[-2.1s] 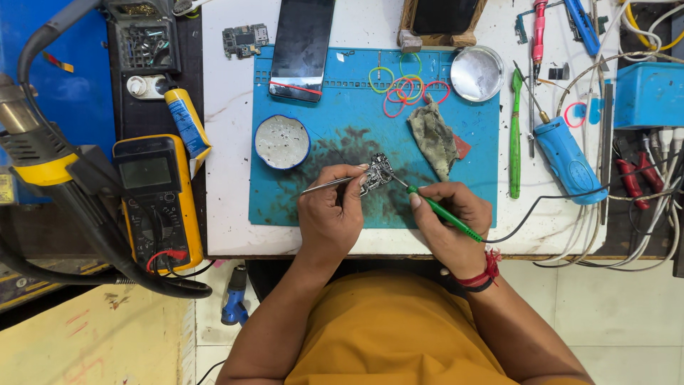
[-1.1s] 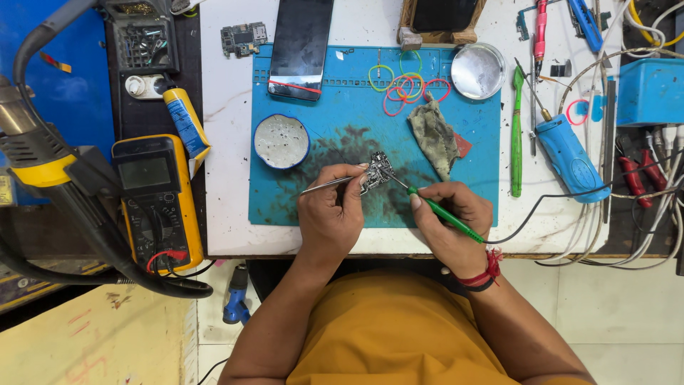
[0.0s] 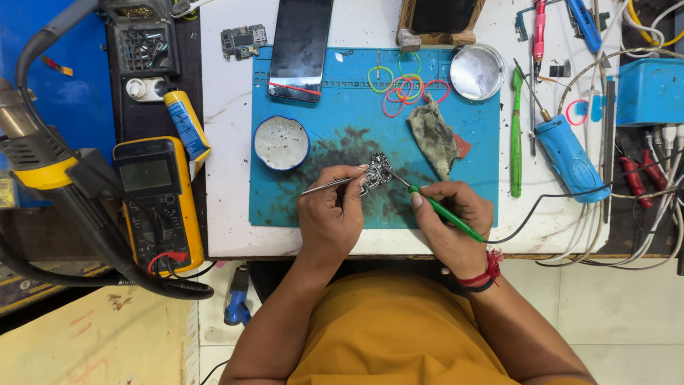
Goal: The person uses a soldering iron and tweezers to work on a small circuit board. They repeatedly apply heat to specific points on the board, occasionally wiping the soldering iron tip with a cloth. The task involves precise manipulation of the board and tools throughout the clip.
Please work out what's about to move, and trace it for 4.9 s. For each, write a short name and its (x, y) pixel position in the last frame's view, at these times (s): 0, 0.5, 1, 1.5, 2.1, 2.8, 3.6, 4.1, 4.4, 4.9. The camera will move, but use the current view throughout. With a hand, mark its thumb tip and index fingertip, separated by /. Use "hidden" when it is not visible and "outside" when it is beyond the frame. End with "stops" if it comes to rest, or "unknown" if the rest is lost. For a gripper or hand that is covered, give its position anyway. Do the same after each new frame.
green soldering iron: (439, 210) (436, 209) (436, 210) (436, 210) (465, 221) (415, 182) (449, 210) stops
metal tweezers: (330, 185) (330, 185) (330, 185) (330, 184) (318, 183) (301, 183) (335, 182) stops
left hand: (363, 176)/(358, 171) (362, 176)/(358, 171) (362, 177)/(359, 170) (362, 174)/(359, 170) (352, 175)/(347, 165) (337, 176)/(328, 165) (366, 179)/(362, 174) stops
right hand: (416, 198)/(424, 192) (415, 198)/(422, 191) (415, 198)/(423, 192) (415, 199)/(421, 193) (438, 201)/(440, 195) (395, 190)/(405, 153) (427, 199)/(435, 195) stops

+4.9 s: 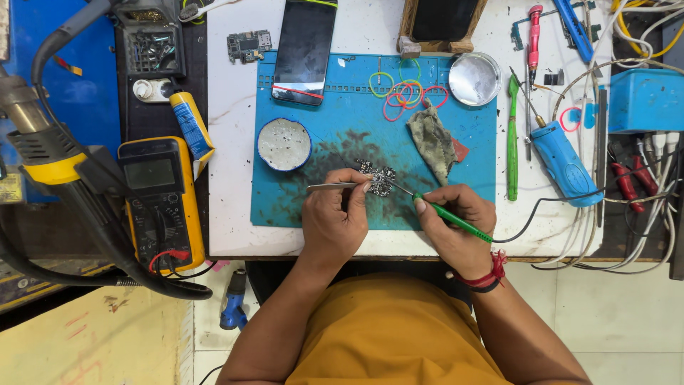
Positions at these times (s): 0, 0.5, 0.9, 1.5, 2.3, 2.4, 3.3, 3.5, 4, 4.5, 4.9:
green soldering iron: (442, 212) (443, 213) (442, 214) (440, 214) (434, 228) (433, 228) (429, 227) (430, 230) (439, 229) (433, 223) (432, 223)
right hand: (421, 204)/(429, 200) (421, 205)/(429, 200) (419, 206)/(426, 201) (419, 206)/(425, 202) (408, 204)/(420, 204) (408, 207)/(420, 209) (405, 209)/(418, 211) (404, 211)/(419, 214) (411, 205)/(423, 207) (408, 204)/(419, 204) (408, 205)/(417, 204)

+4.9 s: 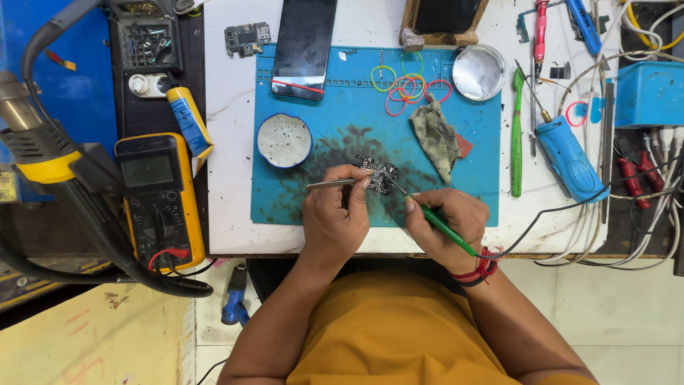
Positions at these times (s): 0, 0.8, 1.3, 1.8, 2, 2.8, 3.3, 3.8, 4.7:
green soldering iron: (434, 219) (433, 220) (432, 220) (427, 213) (418, 209) (418, 208) (407, 199) (428, 191) (439, 212)
metal tweezers: (337, 183) (336, 183) (336, 183) (317, 179) (321, 175) (309, 174) (322, 182) (320, 185) (327, 187)
left hand: (367, 177)/(362, 174) (366, 178)/(361, 174) (366, 178)/(361, 174) (352, 172)/(347, 163) (350, 168)/(344, 159) (344, 169)/(337, 163) (355, 180)/(350, 179) (353, 176)/(347, 173) (358, 179)/(353, 176)
right hand: (409, 201)/(419, 200) (408, 201)/(419, 199) (408, 200)/(418, 200) (397, 196)/(404, 179) (385, 200)/(393, 174) (398, 185)/(396, 169) (389, 193)/(388, 163) (408, 191)/(419, 158) (408, 197)/(416, 190)

